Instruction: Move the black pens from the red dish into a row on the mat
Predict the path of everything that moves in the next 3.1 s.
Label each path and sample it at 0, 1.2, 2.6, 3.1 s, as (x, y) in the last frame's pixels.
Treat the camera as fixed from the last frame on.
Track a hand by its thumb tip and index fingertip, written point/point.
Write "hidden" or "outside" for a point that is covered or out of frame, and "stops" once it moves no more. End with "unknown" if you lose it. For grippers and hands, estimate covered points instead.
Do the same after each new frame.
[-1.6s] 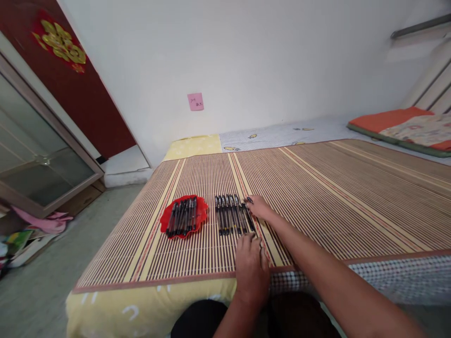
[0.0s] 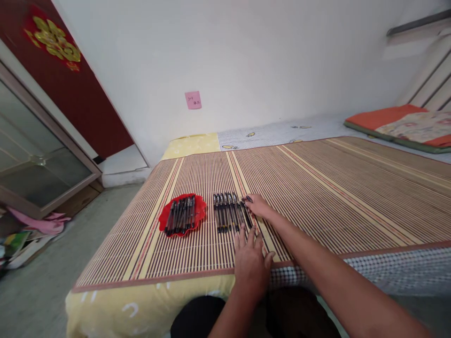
left hand: (269, 253)/(264, 233) (251, 243)/(243, 246) (256, 246)/(257, 246) (257, 246)/(258, 247)
right hand: (245, 203)/(241, 201) (247, 236)/(246, 234) (242, 196)/(243, 197) (238, 194)/(242, 196)

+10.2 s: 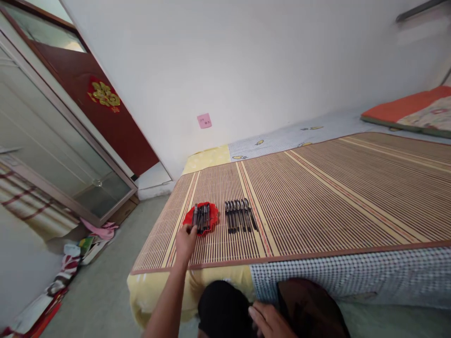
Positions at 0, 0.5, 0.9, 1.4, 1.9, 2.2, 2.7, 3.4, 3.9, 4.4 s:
black pen: (195, 218) (245, 279) (262, 295) (263, 301) (264, 306) (261, 313) (261, 312) (261, 312) (261, 313) (264, 318)
black pen cap: hidden (246, 258) (264, 272) (293, 263) (278, 289) (273, 292) (275, 295) (276, 297) (275, 297) (279, 288)
left hand: (198, 226)/(197, 231) (247, 296)/(245, 304) (264, 318)/(260, 325) (262, 315)/(262, 327) (266, 319)/(262, 316) (261, 312)/(259, 316) (259, 312)/(263, 322) (264, 318)/(259, 322) (261, 314)/(262, 326) (261, 314)/(269, 334)

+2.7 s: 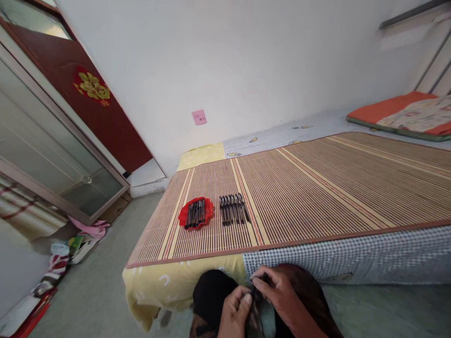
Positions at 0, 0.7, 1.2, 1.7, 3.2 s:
black pen: (252, 294) (252, 294) (252, 295) (255, 299) (242, 282)
black pen cap: (265, 278) (265, 280) (265, 280) (268, 272) (274, 251)
left hand: (250, 294)/(254, 304) (255, 299)/(250, 304) (252, 296)/(252, 307) (252, 295)/(259, 313) (250, 276)/(255, 281)
right hand: (253, 278)/(254, 285) (252, 279)/(255, 287) (252, 280)/(255, 288) (254, 273)/(256, 283) (261, 250)/(261, 256)

